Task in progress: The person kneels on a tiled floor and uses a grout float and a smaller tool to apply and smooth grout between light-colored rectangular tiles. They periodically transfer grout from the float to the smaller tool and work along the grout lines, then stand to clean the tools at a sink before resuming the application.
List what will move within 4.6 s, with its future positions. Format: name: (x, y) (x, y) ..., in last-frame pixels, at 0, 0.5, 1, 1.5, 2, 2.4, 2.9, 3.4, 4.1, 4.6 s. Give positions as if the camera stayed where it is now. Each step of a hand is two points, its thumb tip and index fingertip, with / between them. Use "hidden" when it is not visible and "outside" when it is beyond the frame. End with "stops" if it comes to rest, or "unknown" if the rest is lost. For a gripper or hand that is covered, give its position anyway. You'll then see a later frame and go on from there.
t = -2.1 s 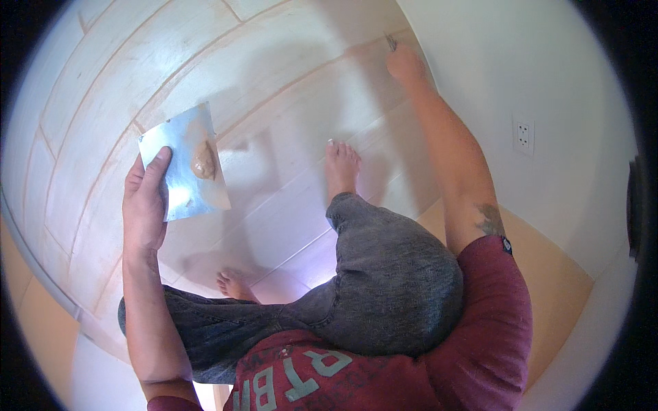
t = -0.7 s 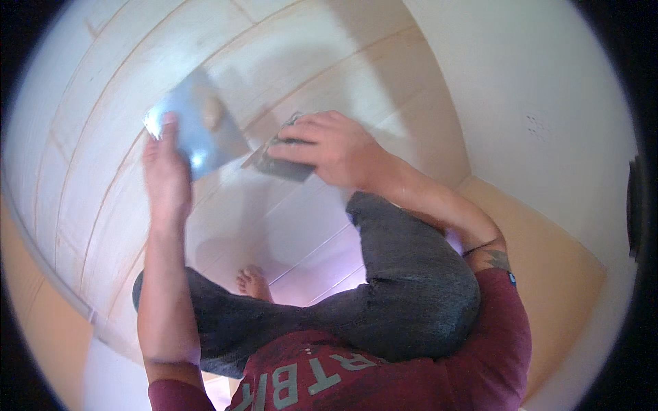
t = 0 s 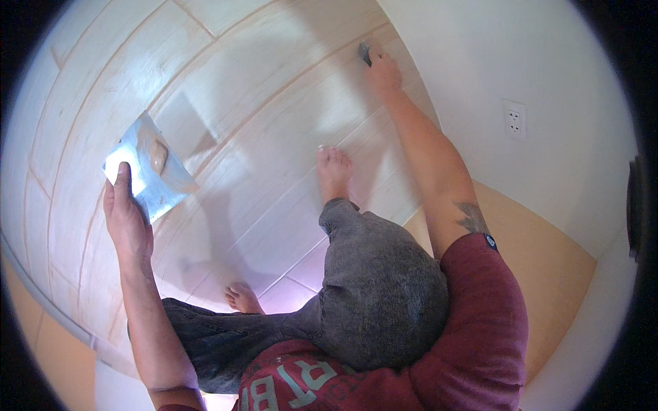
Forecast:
dark stained scraper blade: (366, 52) (393, 68) (382, 81) (371, 39) (353, 44) (362, 28) (395, 99) (364, 80) (388, 94) (406, 75)
right hand: (371, 60)/(375, 53) (391, 75)/(396, 72) (385, 88)/(388, 81) (367, 49)/(375, 51) (361, 51)/(362, 41) (367, 34)/(361, 24) (400, 104)/(390, 93) (372, 88)/(374, 77) (401, 104)/(386, 86) (408, 84)/(405, 76)

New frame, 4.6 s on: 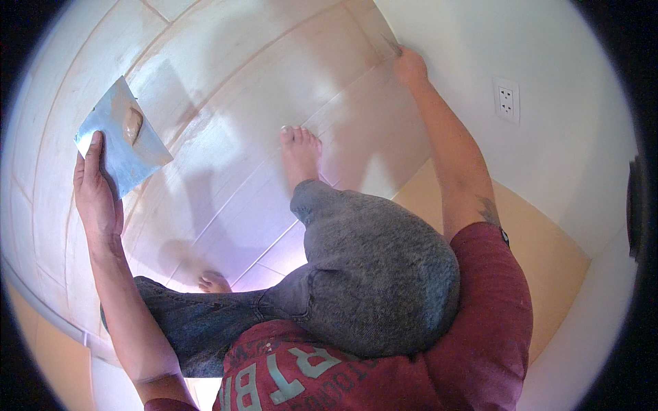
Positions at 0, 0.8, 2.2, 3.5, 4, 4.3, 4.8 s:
shiny silver metal scraper blade: (123, 137) (125, 135) (145, 197) (219, 179) stops
dark stained scraper blade: (394, 47) (378, 95) (317, 234) (376, 80) (376, 72) (390, 77) (384, 59)
left hand: (93, 138)/(106, 126) (95, 137)/(107, 123) (99, 179)/(137, 151) (213, 158)/(214, 173) (210, 154)/(206, 168) stops
right hand: (396, 57)/(393, 48) (396, 105)/(374, 86) (345, 240)/(269, 228) (395, 90)/(376, 69) (394, 83)/(378, 60) (398, 85)/(392, 70) (384, 65)/(383, 61)

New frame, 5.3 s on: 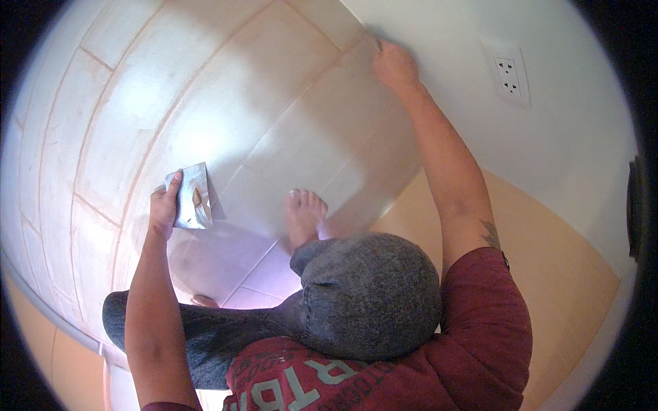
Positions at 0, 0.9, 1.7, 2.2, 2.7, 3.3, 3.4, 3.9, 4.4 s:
shiny silver metal scraper blade: (191, 196) (191, 195) (192, 193) (195, 192) (197, 191) (200, 190) stops
dark stained scraper blade: (375, 41) (329, 69) (315, 112) (361, 64) (301, 99) (285, 134) (292, 141) (297, 107) (280, 166)
right hand: (376, 51)/(377, 44) (338, 85)/(331, 72) (333, 115)/(306, 103) (367, 76)/(362, 61) (316, 111)/(309, 95) (306, 136)/(276, 126) (307, 144)/(278, 135) (316, 118)/(305, 99) (291, 188)/(286, 175)

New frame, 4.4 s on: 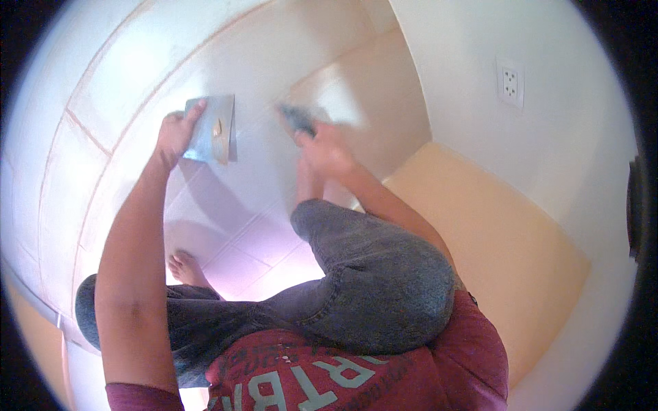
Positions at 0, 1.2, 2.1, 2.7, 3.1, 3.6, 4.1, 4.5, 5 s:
shiny silver metal scraper blade: (210, 129) (207, 276) (244, 124) (254, 100) (211, 120) (210, 157) (291, 205) (304, 184) (385, 247)
dark stained scraper blade: (297, 119) (376, 190) (369, 325) (347, 348) (349, 341) (347, 340) (353, 141) (290, 181) (290, 181)
left hand: (204, 104)/(197, 126) (160, 251)/(212, 245) (270, 101)/(269, 86) (240, 118)/(232, 104) (211, 146)/(201, 129) (202, 172)/(191, 161) (253, 210)/(302, 178) (274, 167)/(289, 174) (283, 157)/(280, 137)
right hand: (306, 141)/(301, 131) (295, 399)/outside (352, 359)/(356, 348) (356, 367)/(357, 362) (356, 364)/(355, 359) (357, 363)/(353, 354) (365, 245)/(370, 219) (319, 220)/(301, 195) (391, 268)/(388, 254)

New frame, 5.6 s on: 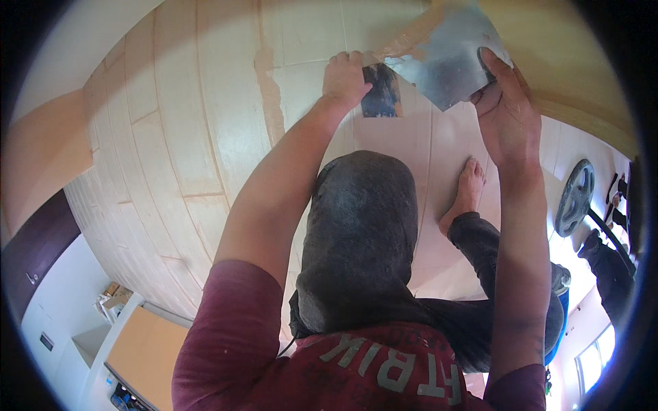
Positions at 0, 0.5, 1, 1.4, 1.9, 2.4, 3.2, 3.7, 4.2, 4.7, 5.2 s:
shiny silver metal scraper blade: (444, 57) (513, 125) (558, 208) (553, 213) (525, 208) (403, 153) (426, 95) (391, 131) (548, 202) (549, 183) (543, 182)
dark stained scraper blade: (380, 92) (380, 92) (380, 92) (379, 90) (384, 84) (381, 84) (309, 50) (260, 117) (266, 45) (297, 78) (303, 77)
left hand: (368, 87)/(358, 60) (374, 93)/(359, 62) (376, 111)/(360, 63) (373, 110)/(358, 65) (375, 112)/(367, 58) (375, 95)/(358, 57) (299, 51)/(309, 43) (244, 108)/(256, 100) (263, 53)/(259, 49) (292, 82)/(292, 76) (299, 89)/(310, 73)
right hand: (490, 56)/(479, 40) (550, 151)/(544, 123) (580, 230)/(579, 216) (570, 229)/(568, 227) (541, 217)/(538, 217) (417, 142)/(411, 138) (430, 110)/(428, 98) (391, 144)/(383, 136) (557, 223)/(554, 201) (563, 201)/(561, 176) (559, 197)/(553, 173)

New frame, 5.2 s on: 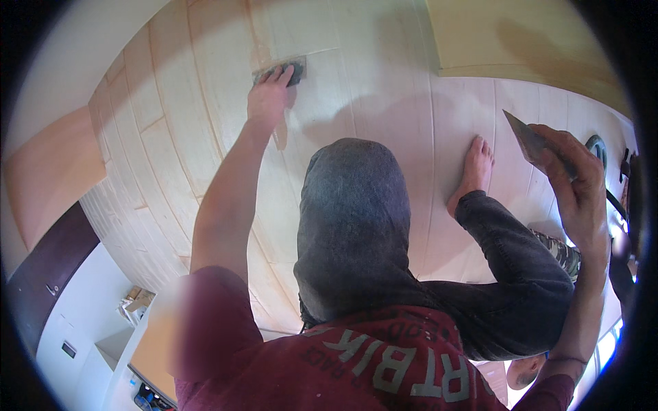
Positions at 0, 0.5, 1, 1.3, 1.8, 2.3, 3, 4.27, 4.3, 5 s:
shiny silver metal scraper blade: (528, 141) (538, 141) (537, 143) (536, 134) (532, 124) (531, 125) (538, 140) (534, 147) (532, 147) (532, 136)
dark stained scraper blade: (283, 72) (301, 78) (280, 77) (261, 78) (290, 148) (302, 55) (338, 54) (323, 49) (321, 51) (252, 94)
left hand: (279, 83)/(289, 67) (284, 82)/(292, 68) (271, 86)/(277, 76) (257, 88)/(264, 75) (288, 161)/(291, 146) (294, 73)/(301, 53) (333, 69)/(338, 50) (309, 57)/(315, 46) (311, 59)/(317, 47) (260, 99)/(252, 104)
right hand: (551, 156)/(540, 129) (557, 160)/(547, 130) (555, 154)/(545, 128) (558, 148)/(546, 122) (551, 134)/(537, 108) (556, 139)/(538, 113) (557, 149)/(543, 125) (551, 158)/(540, 138) (551, 157)/(539, 137) (550, 145)/(538, 123)

